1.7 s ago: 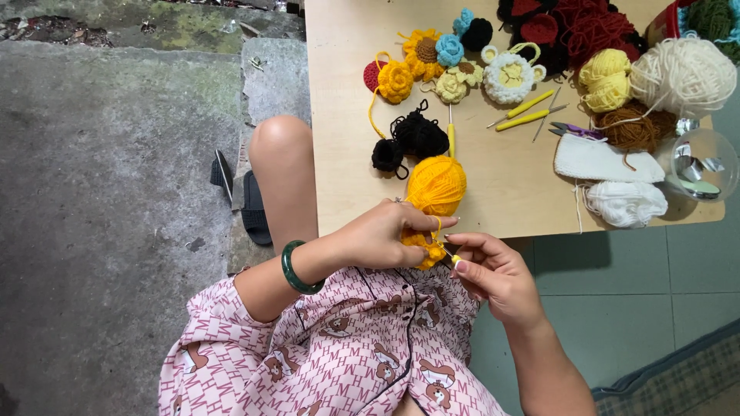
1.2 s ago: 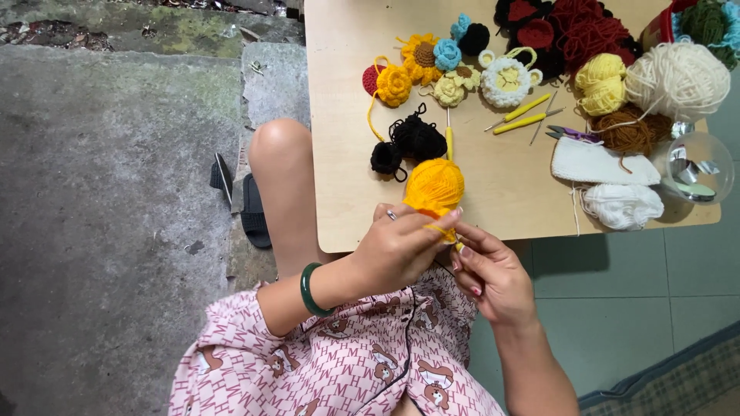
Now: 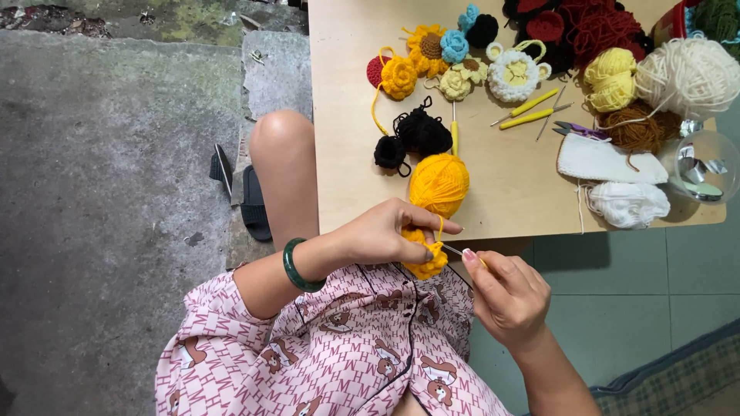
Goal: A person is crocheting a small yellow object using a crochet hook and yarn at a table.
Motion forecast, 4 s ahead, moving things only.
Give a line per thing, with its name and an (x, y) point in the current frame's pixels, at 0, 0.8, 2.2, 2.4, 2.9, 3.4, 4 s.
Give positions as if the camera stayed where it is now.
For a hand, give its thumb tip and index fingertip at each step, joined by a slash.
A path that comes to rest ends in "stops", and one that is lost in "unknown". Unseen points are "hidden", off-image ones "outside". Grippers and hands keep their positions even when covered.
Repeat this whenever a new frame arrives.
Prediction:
yellow crochet flower piece: (424, 255) (425, 259) (449, 227) (450, 228) (450, 220) (456, 224) (461, 220)
yellow-handled crochet hook: (472, 259) (466, 269) (461, 246) (458, 256) (472, 254) stops
left hand: (428, 257)/(458, 235) (430, 262)/(453, 245) (429, 242)/(458, 223) (435, 242)/(458, 229) (436, 234)/(464, 219) (438, 240)/(466, 214) (453, 238)/(460, 208)
right hand: (474, 263)/(467, 258) (474, 277)/(467, 268) (486, 271)/(460, 245) (485, 283)/(455, 256) (481, 269)/(455, 242) (480, 267)/(460, 246) (462, 257)/(471, 223)

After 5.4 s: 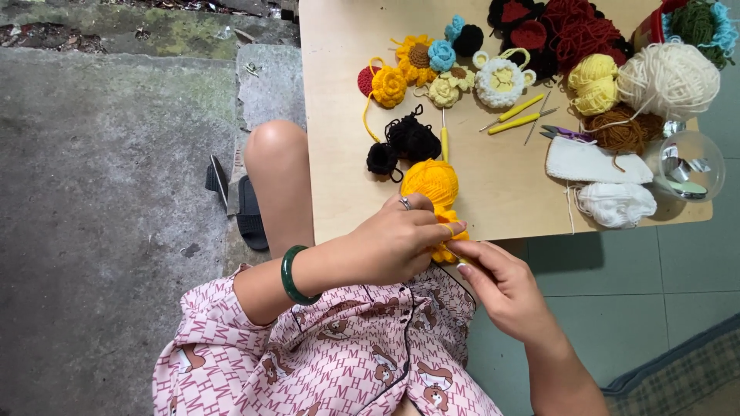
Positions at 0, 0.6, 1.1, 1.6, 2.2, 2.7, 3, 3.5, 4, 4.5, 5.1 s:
yellow crochet flower piece: (447, 237) (430, 252) (446, 235) (439, 242) (424, 247) (413, 250) (415, 257) (429, 242) (429, 247) (419, 237) (412, 251)
yellow-handled crochet hook: (462, 263) (453, 260) (445, 264) (450, 252) (445, 248) (451, 254) (455, 269) (457, 250) (450, 248) (442, 246) (451, 259)
left hand: (433, 249)/(463, 228) (440, 258)/(450, 238) (436, 240)/(463, 213) (430, 242)/(460, 222) (423, 251)/(442, 239) (413, 250)/(439, 239) (411, 258)/(442, 245) (430, 254)/(446, 240) (434, 253)/(449, 226) (435, 238)/(438, 223) (416, 250)/(435, 235)
right hand: (462, 267)/(448, 245) (451, 265)/(436, 241) (454, 249)/(450, 228) (450, 255)/(448, 233) (449, 254)/(449, 248) (458, 260)/(452, 257) (461, 276)/(457, 269) (459, 253)/(448, 234) (453, 253)/(443, 232) (440, 248)/(436, 227) (454, 268)/(447, 258)

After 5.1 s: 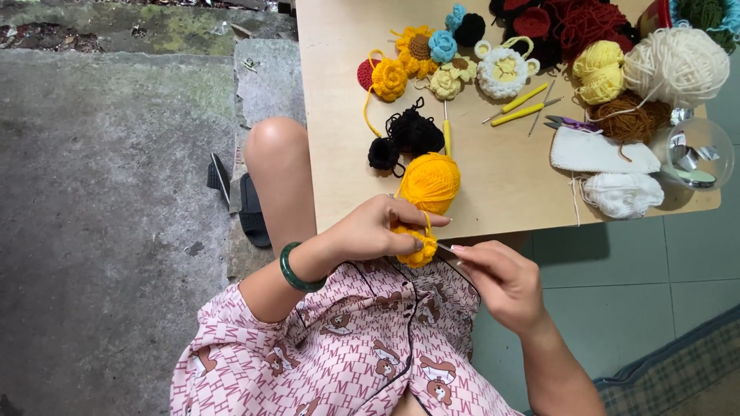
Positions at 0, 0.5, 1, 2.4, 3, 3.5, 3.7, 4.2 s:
yellow crochet flower piece: (416, 246) (428, 230) (413, 253) (422, 243) (433, 232) (425, 230) (423, 224) (432, 222)
yellow-handled crochet hook: (456, 253) (449, 239) (449, 243) (445, 255) (455, 248) (457, 259) (457, 255) (453, 250)
golden yellow yarn ball: (429, 183) (429, 183) (429, 183) (429, 183) (429, 183) (417, 190) (413, 199) (413, 202)
left hand: (420, 245)/(439, 229) (435, 237)/(444, 217) (414, 249)/(442, 218) (428, 245)/(436, 229) (437, 250)/(449, 212) (429, 256)/(441, 226) (422, 248)/(439, 222) (431, 247)/(441, 200)
right hand: (459, 262)/(452, 253) (445, 240)/(443, 215) (463, 253)/(447, 242) (448, 261)/(437, 237) (459, 250)/(456, 227) (460, 266)/(459, 244) (460, 263)/(459, 242) (458, 255)/(456, 233)

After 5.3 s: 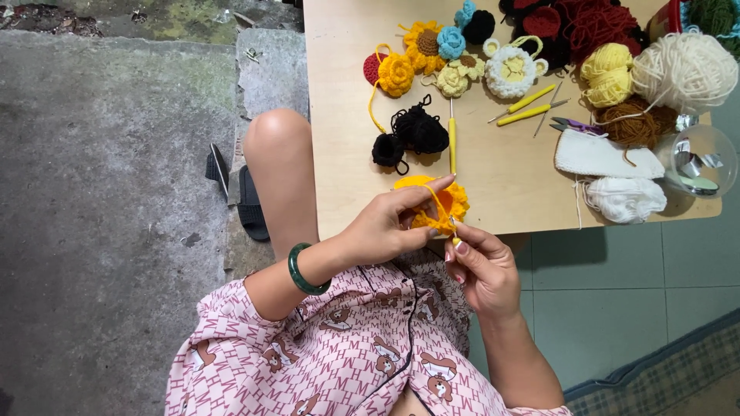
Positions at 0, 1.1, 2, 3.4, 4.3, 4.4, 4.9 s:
yellow crochet flower piece: (441, 210) (435, 216) (436, 218) (430, 231) stops
yellow-handled crochet hook: (457, 242) (450, 242) (451, 244) (451, 247) (450, 254) (450, 254) (465, 258)
left hand: (438, 232)/(445, 212) (417, 238)/(447, 179) (418, 244)/(448, 182) (417, 244)/(449, 193) (413, 254)/(455, 206) stops
right hand: (461, 247)/(458, 223) (454, 249)/(451, 226) (453, 252)/(450, 230) (452, 255)/(441, 236) (477, 270)/(444, 250) (475, 271)/(444, 252) (482, 269)/(441, 242)

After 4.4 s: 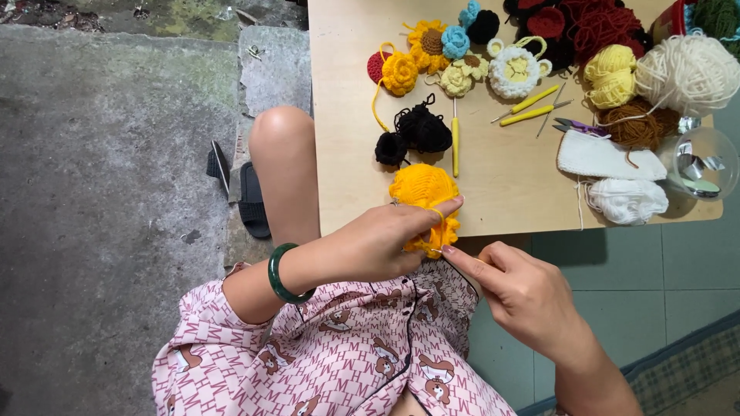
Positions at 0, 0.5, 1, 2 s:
yellow crochet flower piece: (435, 232) (436, 230) (443, 211) (445, 200)
yellow-handled crochet hook: (453, 254) (468, 259) (476, 251) (458, 228)
left hand: (416, 254)/(460, 200) (419, 251)/(463, 202) (432, 232)/(466, 189) (443, 224)/(447, 167)
right hand: (479, 272)/(448, 252) (485, 270)/(444, 242) (486, 264)/(452, 229) (452, 237)/(455, 218)

